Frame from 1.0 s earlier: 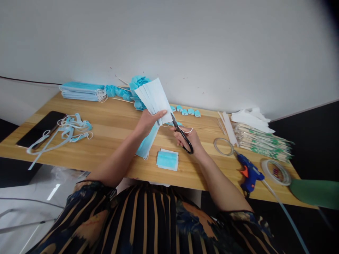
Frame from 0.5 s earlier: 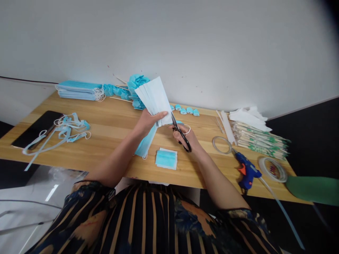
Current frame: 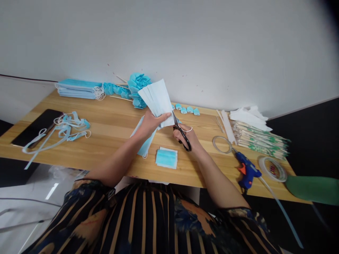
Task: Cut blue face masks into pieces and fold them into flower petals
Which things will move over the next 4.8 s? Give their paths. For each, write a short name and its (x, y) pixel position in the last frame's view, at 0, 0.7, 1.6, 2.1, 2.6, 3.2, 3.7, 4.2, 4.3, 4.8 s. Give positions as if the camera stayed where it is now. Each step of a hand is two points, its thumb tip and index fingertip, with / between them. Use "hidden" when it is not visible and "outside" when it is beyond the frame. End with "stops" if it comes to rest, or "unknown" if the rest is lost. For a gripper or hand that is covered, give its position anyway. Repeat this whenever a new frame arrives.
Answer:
trimmed pale blue-white face mask: (158, 103) (159, 104) (159, 103) (159, 104) (163, 108) stops
left hand: (172, 113)/(166, 108) (172, 114)/(166, 108) (172, 113)/(166, 109) (171, 112)/(166, 109) (174, 117)/(169, 113) (174, 117)/(169, 114) (174, 117)/(170, 114) (171, 114)/(167, 111) stops

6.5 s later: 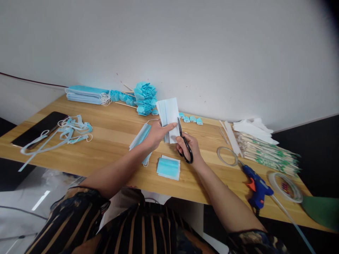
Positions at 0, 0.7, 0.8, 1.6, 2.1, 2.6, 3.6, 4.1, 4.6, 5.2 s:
trimmed pale blue-white face mask: (169, 120) (169, 120) (168, 119) (169, 123) (169, 125) (169, 126) (169, 125) (167, 125) (169, 129) (171, 131)

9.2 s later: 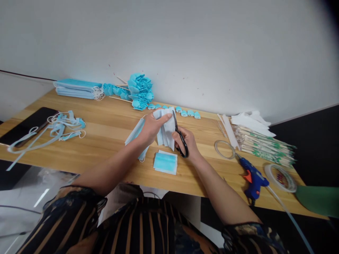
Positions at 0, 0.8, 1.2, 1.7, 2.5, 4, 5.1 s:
black-handled scissors: (179, 133) (179, 132) (179, 132) (180, 132) (180, 132) (211, 122) (201, 124)
trimmed pale blue-white face mask: (166, 128) (166, 129) (165, 129) (165, 131) (165, 130) (161, 140) (161, 140)
left hand: (174, 114)/(166, 116) (174, 115)/(167, 117) (174, 116)/(166, 118) (176, 117)/(167, 119) (175, 118)/(166, 119) (168, 128)/(172, 128) (116, 115)/(120, 103)
right hand: (171, 132)/(176, 139) (170, 131)/(176, 138) (169, 131)/(175, 138) (170, 131)/(176, 137) (171, 129)/(176, 138) (222, 106)/(198, 114) (202, 112)/(188, 121)

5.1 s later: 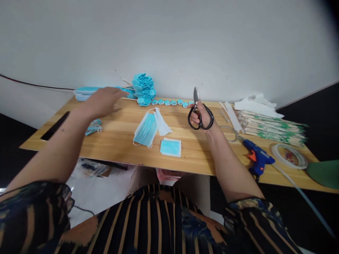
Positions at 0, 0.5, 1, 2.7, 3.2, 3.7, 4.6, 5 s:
black-handled scissors: (199, 110) (187, 119) stops
trimmed pale blue-white face mask: (162, 124) (172, 106) (178, 111) (178, 115) (177, 117) (179, 116) (180, 124) (179, 122)
left hand: (125, 110)/(127, 100) (167, 107)/(166, 108) (176, 114)/(175, 114) (175, 109)/(175, 113) (168, 105)/(165, 113) (171, 104)/(170, 110) (179, 114)/(176, 120) (177, 111)/(173, 116)
right hand: (197, 98)/(187, 109) (189, 117)/(187, 115) (183, 109)/(183, 113) (190, 106)/(193, 118) (194, 105)/(193, 114) (192, 105)/(189, 112) (184, 110)/(185, 118) (187, 107)/(190, 119)

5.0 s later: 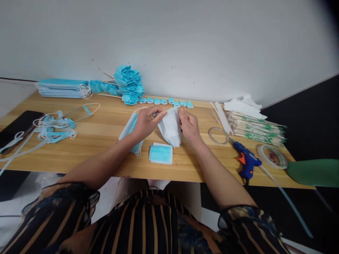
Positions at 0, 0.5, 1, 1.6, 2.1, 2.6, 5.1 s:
trimmed pale blue-white face mask: (171, 127) (172, 121) (170, 124) (165, 120) (159, 116) (159, 118) (163, 108)
left hand: (168, 112)/(164, 118) (164, 108)/(159, 112) (163, 107)/(158, 111) (159, 101)/(153, 105) (148, 95)/(149, 102) (152, 94)/(153, 101) (154, 101)/(149, 109)
right hand: (179, 109)/(183, 122) (185, 105)/(191, 120) (185, 107)/(186, 121) (192, 101)/(184, 110) unknown

